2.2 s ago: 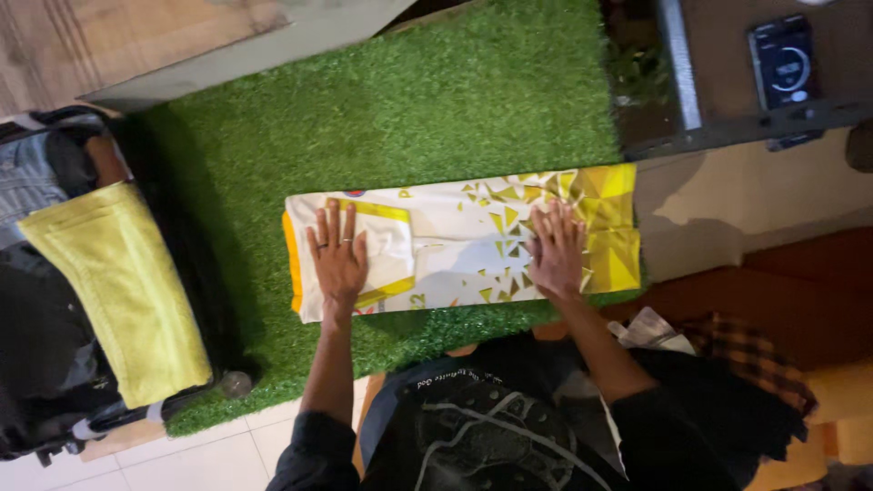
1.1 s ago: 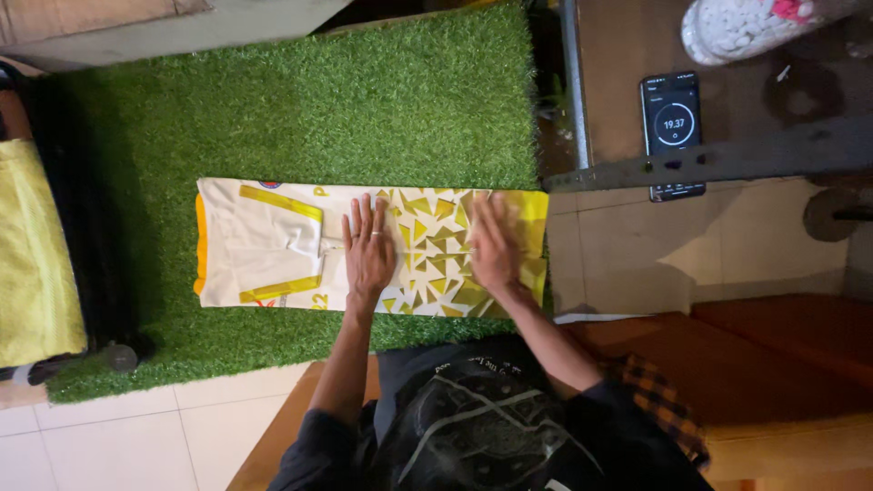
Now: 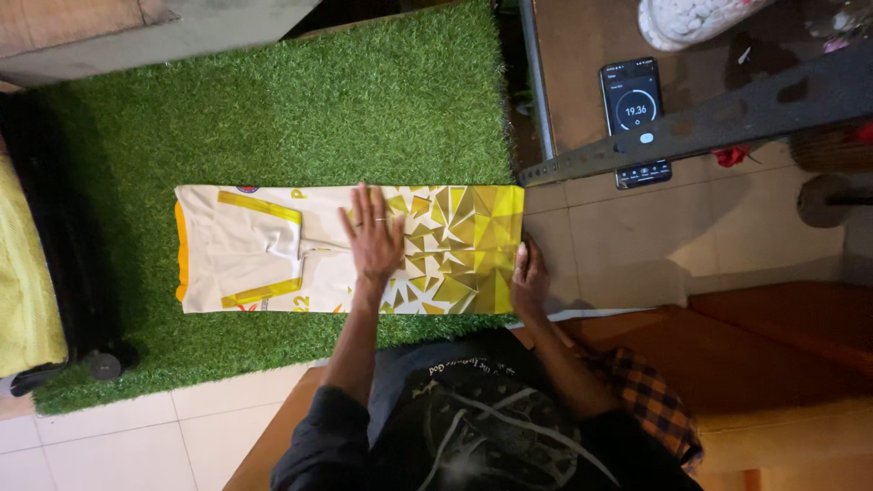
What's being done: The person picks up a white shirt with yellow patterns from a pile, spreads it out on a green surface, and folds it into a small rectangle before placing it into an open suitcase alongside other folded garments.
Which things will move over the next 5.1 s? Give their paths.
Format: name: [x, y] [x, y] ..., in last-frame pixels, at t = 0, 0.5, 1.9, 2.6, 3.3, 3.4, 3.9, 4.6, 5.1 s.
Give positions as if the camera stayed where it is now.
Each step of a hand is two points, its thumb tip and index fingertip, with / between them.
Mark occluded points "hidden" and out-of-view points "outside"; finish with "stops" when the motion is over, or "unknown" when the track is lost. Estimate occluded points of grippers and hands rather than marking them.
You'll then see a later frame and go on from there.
white shirt with yellow patterns: [349, 250] [349, 248] [314, 245] [307, 245] [324, 243] [325, 241] [320, 238] [325, 237] [301, 240]
left hand: [401, 216]/[375, 186] [494, 228]/[482, 191] [378, 182]/[388, 167] [392, 188]/[389, 178] [455, 281]/[429, 242] [456, 279]/[431, 241] [459, 284]/[439, 249] [457, 294]/[450, 291] [387, 304]/[381, 300]
right hand: [522, 249]/[526, 236] [522, 245]/[526, 232] [415, 319]/[410, 293] [435, 306]/[436, 283] [435, 215]/[418, 191] [433, 206]/[422, 176] [409, 216]/[393, 189] [453, 185]/[457, 170] [377, 174]/[371, 161]

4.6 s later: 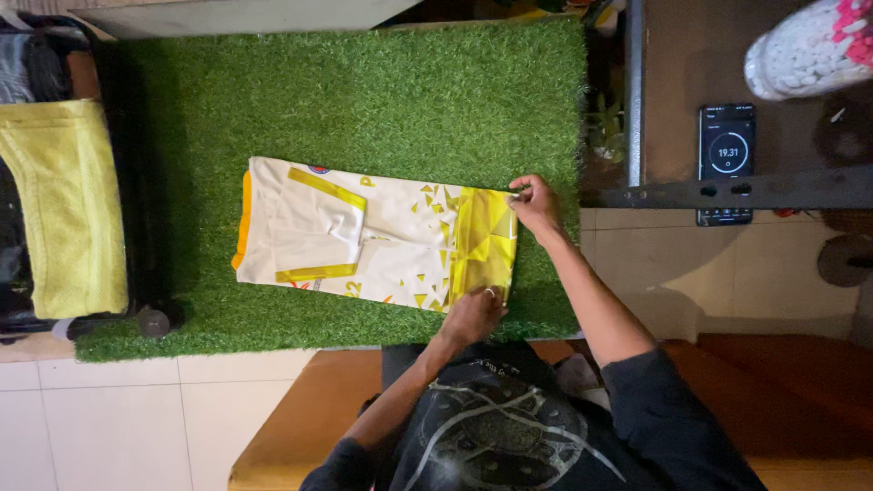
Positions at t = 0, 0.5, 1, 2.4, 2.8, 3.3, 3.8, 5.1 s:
white shirt with yellow patterns: [377, 236] [357, 237] [364, 238] [353, 238] [350, 238] [350, 231] [335, 225] [343, 227]
left hand: [502, 309]/[495, 305] [436, 311]/[429, 307] [406, 298]/[396, 291] [448, 280]/[421, 249] [437, 288]/[407, 262] [447, 292]/[433, 254] [399, 269]/[396, 244] [371, 271]/[349, 253]
right hand: [508, 201]/[514, 187] [439, 182]/[436, 168] [420, 183]/[419, 174] [423, 216]/[401, 198] [423, 204]/[410, 176] [480, 240]/[424, 238] [440, 222]/[415, 199] [377, 190]/[369, 168]

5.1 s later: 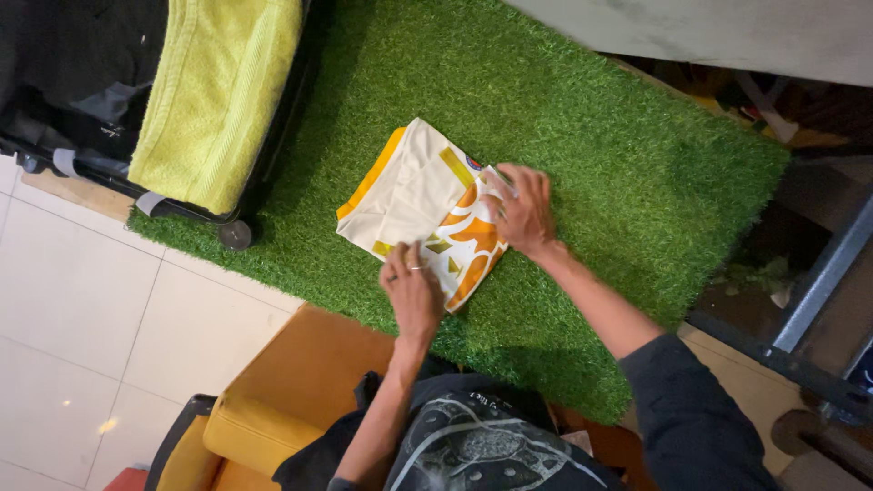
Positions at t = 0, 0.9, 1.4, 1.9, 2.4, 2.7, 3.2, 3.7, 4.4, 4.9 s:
white shirt with yellow patterns: [427, 213] [431, 208] [428, 205] [437, 240] [437, 273] [431, 261] [432, 234] [440, 231] [438, 228] [446, 232]
left hand: [430, 271]/[418, 241] [477, 275]/[443, 244] [460, 293]/[455, 257] [401, 340]/[421, 302] [390, 353]/[401, 327] [381, 325]/[384, 313] [371, 221]/[367, 216] [381, 205]/[373, 205] [427, 232]/[422, 197] [409, 216]/[407, 187]
right hand: [483, 198]/[488, 171] [488, 204]/[472, 173] [492, 203]/[511, 172] [498, 281]/[529, 239] [484, 359]/[474, 326] [503, 320]/[497, 308] [499, 212]/[500, 209] [498, 204]/[506, 201] [439, 231]/[428, 210] [474, 214]/[477, 187]

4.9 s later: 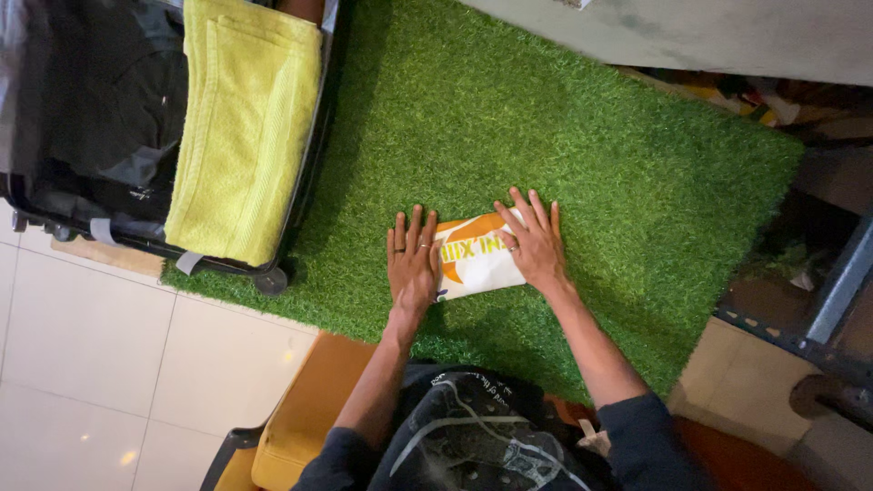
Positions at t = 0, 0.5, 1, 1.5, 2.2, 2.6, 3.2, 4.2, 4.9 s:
white shirt with yellow patterns: [473, 254] [476, 252] [467, 219] [462, 233] [463, 234] [461, 233] [463, 236] [457, 268] [444, 270]
left hand: [437, 242]/[432, 213] [433, 241]/[430, 220] [413, 239]/[416, 231] [412, 251]/[409, 241] [394, 215]/[392, 207] [452, 223]/[460, 191] [440, 216]/[442, 182] [415, 300]/[408, 288] [396, 310]/[397, 279]
right hand: [499, 232]/[498, 204] [505, 232]/[507, 207] [521, 241]/[513, 231] [494, 269]/[496, 252] [528, 224]/[540, 212] [467, 232]/[465, 206] [487, 226]/[487, 198] [513, 260]/[522, 250] [498, 256]/[503, 237]

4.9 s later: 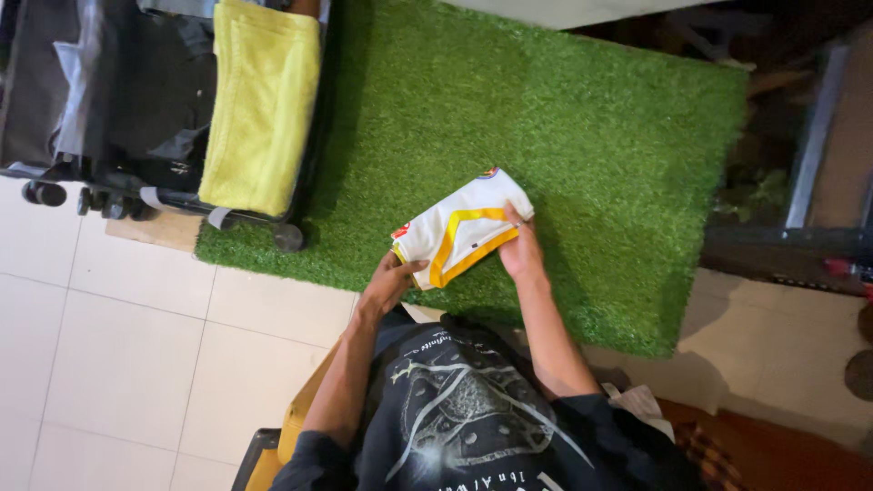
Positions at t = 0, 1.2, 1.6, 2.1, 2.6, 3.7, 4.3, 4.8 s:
white shirt with yellow patterns: [462, 228] [247, 118] [254, 119] [243, 118] [227, 104] [228, 110] [206, 102] [206, 102]
left hand: [425, 263]/[422, 241] [238, 173]/[240, 168] [246, 174]/[253, 178] [236, 176]/[231, 182] [256, 130]/[229, 97] [267, 141]/[232, 111] [276, 181]/[271, 157] [288, 203]/[283, 181]
right hand: [509, 209]/[510, 197] [292, 75]/[286, 82] [289, 77]/[281, 83] [270, 82]/[291, 71] [239, 102]/[219, 77] [236, 106]/[228, 72] [293, 146]/[286, 130] [340, 228]/[339, 194]

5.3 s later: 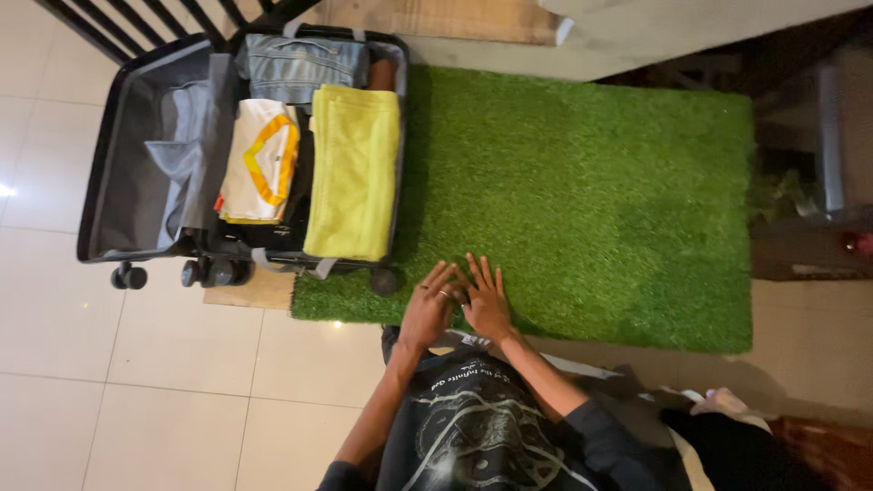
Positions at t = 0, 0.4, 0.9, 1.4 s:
left hand: [451, 298]/[459, 286] [456, 317]/[457, 282] [454, 307]/[453, 282] [451, 304]/[448, 279]
right hand: [458, 296]/[457, 263] [466, 302]/[472, 270] stops

